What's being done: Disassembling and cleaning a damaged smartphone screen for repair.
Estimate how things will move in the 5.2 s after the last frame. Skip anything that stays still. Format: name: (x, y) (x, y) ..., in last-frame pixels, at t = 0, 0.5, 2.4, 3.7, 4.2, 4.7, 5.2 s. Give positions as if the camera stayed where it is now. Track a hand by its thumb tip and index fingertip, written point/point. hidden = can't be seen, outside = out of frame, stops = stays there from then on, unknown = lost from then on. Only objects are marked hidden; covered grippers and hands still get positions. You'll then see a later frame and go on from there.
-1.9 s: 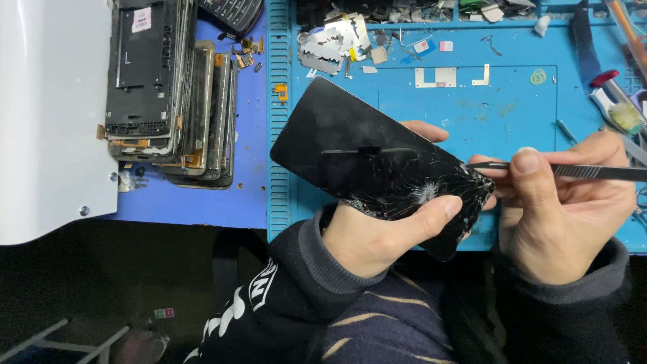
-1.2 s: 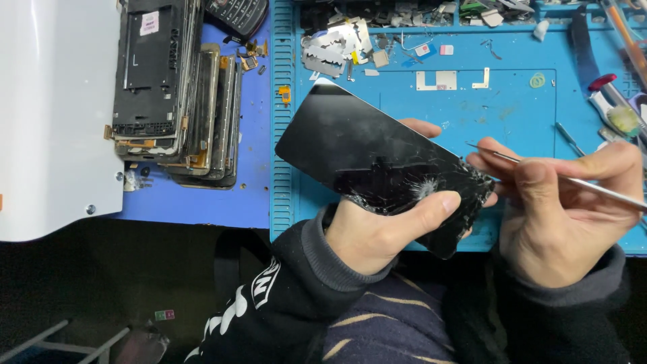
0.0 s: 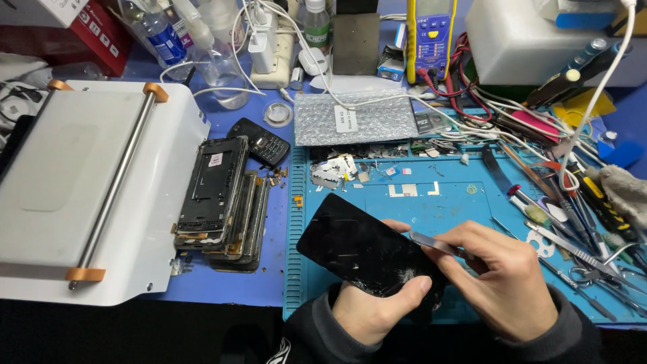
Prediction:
metal scalpel: (467, 258) (465, 257) hidden hidden hidden (523, 231) (508, 237)
left hand: (425, 285)/(407, 228) (426, 284)/(408, 226) (430, 277)/(411, 223) (414, 280)/(397, 224) (415, 278)/(408, 233) (422, 270)/(413, 235) (425, 268)/(415, 234)
right hand: (437, 256)/(435, 243) (445, 258)/(440, 244) outside/(646, 304) outside outside (534, 242)/(531, 234) (497, 241)/(497, 234)

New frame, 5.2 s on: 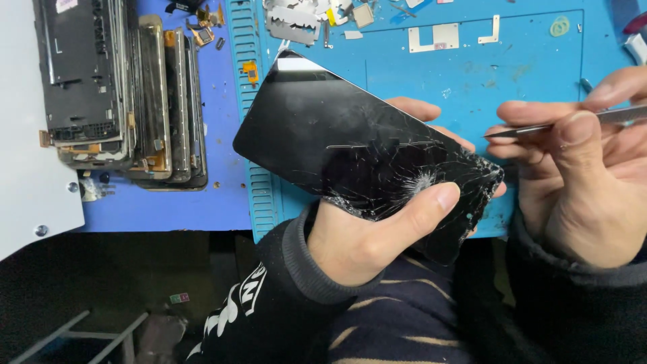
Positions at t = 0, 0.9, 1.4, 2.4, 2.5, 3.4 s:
metal scalpel: (602, 117) (584, 124) (582, 120) (576, 118) (577, 117) (591, 137)
left hand: (447, 198)/(438, 127) (452, 191)/(438, 122) (452, 206)/(439, 142) (442, 194)/(439, 151) (440, 195)/(441, 152) (428, 181)/(422, 135)
right hand: (581, 124)/(579, 108) (546, 122)/(569, 125) (534, 123)/(560, 111) (521, 139)/(544, 138) (519, 137)/(545, 139) (548, 121)/(566, 122)

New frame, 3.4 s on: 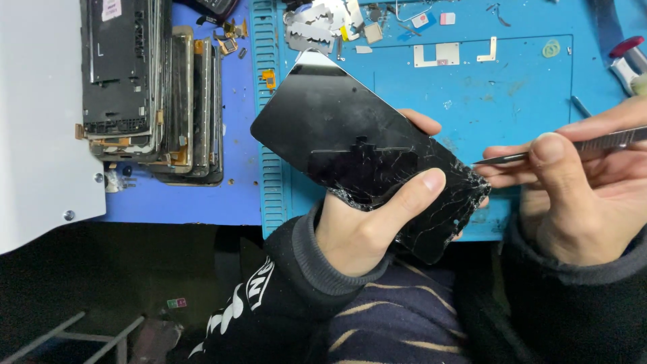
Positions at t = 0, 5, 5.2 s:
cracked black smartphone: (370, 156) (362, 169) (366, 171)
left hand: (435, 180)/(430, 138) (435, 200)/(433, 129) (439, 196)/(434, 134)

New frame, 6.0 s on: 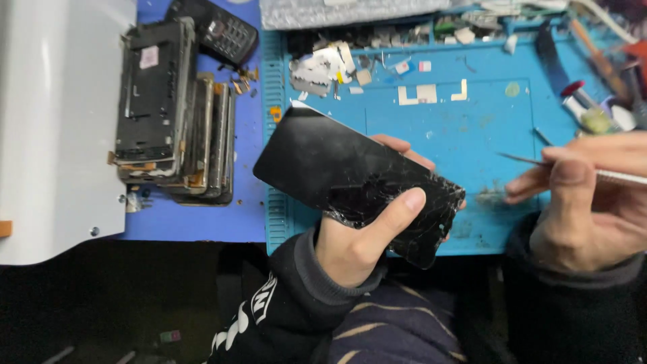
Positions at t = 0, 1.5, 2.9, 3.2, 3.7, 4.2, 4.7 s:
cracked black smartphone: (359, 183) (377, 179) (384, 177) (387, 178) (388, 180) (377, 178) (375, 178)
metal scalpel: (596, 174) (536, 156) (523, 157) (524, 157) (523, 158) (524, 160) (529, 162)
left hand: (417, 199)/(409, 150) (431, 206)/(435, 184) (427, 199)/(428, 169) (430, 200)/(431, 172) (431, 200)/(432, 172) (420, 196)/(423, 164) (418, 192)/(418, 159)
right hand: (579, 158)/(562, 160) (513, 153)/(530, 140) (493, 171)/(507, 156) (493, 172)/(505, 156) (493, 172)/(506, 162) (493, 176)/(508, 172) (501, 159)/(525, 143)

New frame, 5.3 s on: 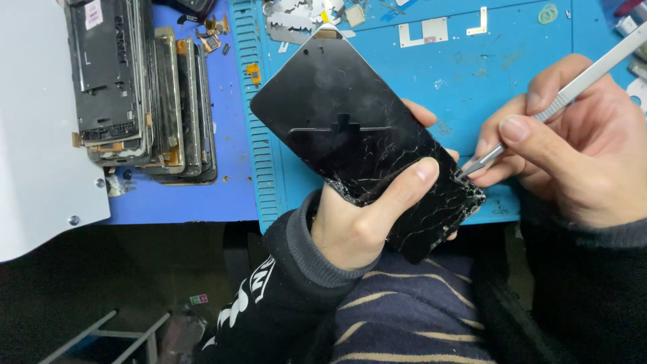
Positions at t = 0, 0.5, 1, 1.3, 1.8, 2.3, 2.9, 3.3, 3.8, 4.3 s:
cracked black smartphone: (368, 147) (374, 146) (374, 147) (372, 146) (369, 147) (372, 152) (333, 152) (337, 148) (349, 149) (358, 152)
metal scalpel: (559, 102) (556, 102) (552, 103) (557, 97) (570, 108) (567, 149) (515, 246) (635, 255) (525, 210) (521, 218)
left hand: (426, 170)/(422, 124) (426, 165)/(429, 123) (423, 163)/(426, 116) (420, 161)/(424, 116) (412, 156)/(418, 111) (400, 154)/(413, 107) (402, 150)/(393, 116) (415, 146)/(395, 98) (420, 154)/(398, 103) (425, 159)/(416, 122)
right hand: (513, 119)/(536, 113) (511, 124)/(533, 116) (508, 123)/(530, 107) (516, 122)/(538, 108) (530, 109)/(563, 95) (537, 143)/(534, 163) (463, 212)/(492, 203) (646, 164)/(640, 114) (459, 159)/(463, 125) (457, 156)/(466, 128)

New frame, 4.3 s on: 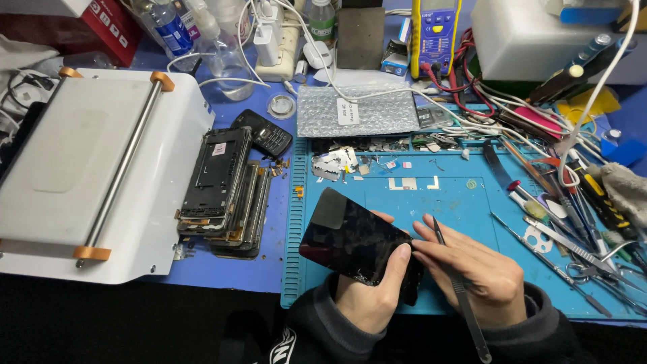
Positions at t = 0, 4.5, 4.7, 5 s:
cracked black smartphone: (364, 243) (351, 238) (354, 239) (349, 246)
metal scalpel: (460, 288) hidden hidden (528, 284)
left hand: (401, 249)/(395, 228) (393, 246)/(378, 213) (393, 249)/(379, 215) (386, 258)/(374, 224)

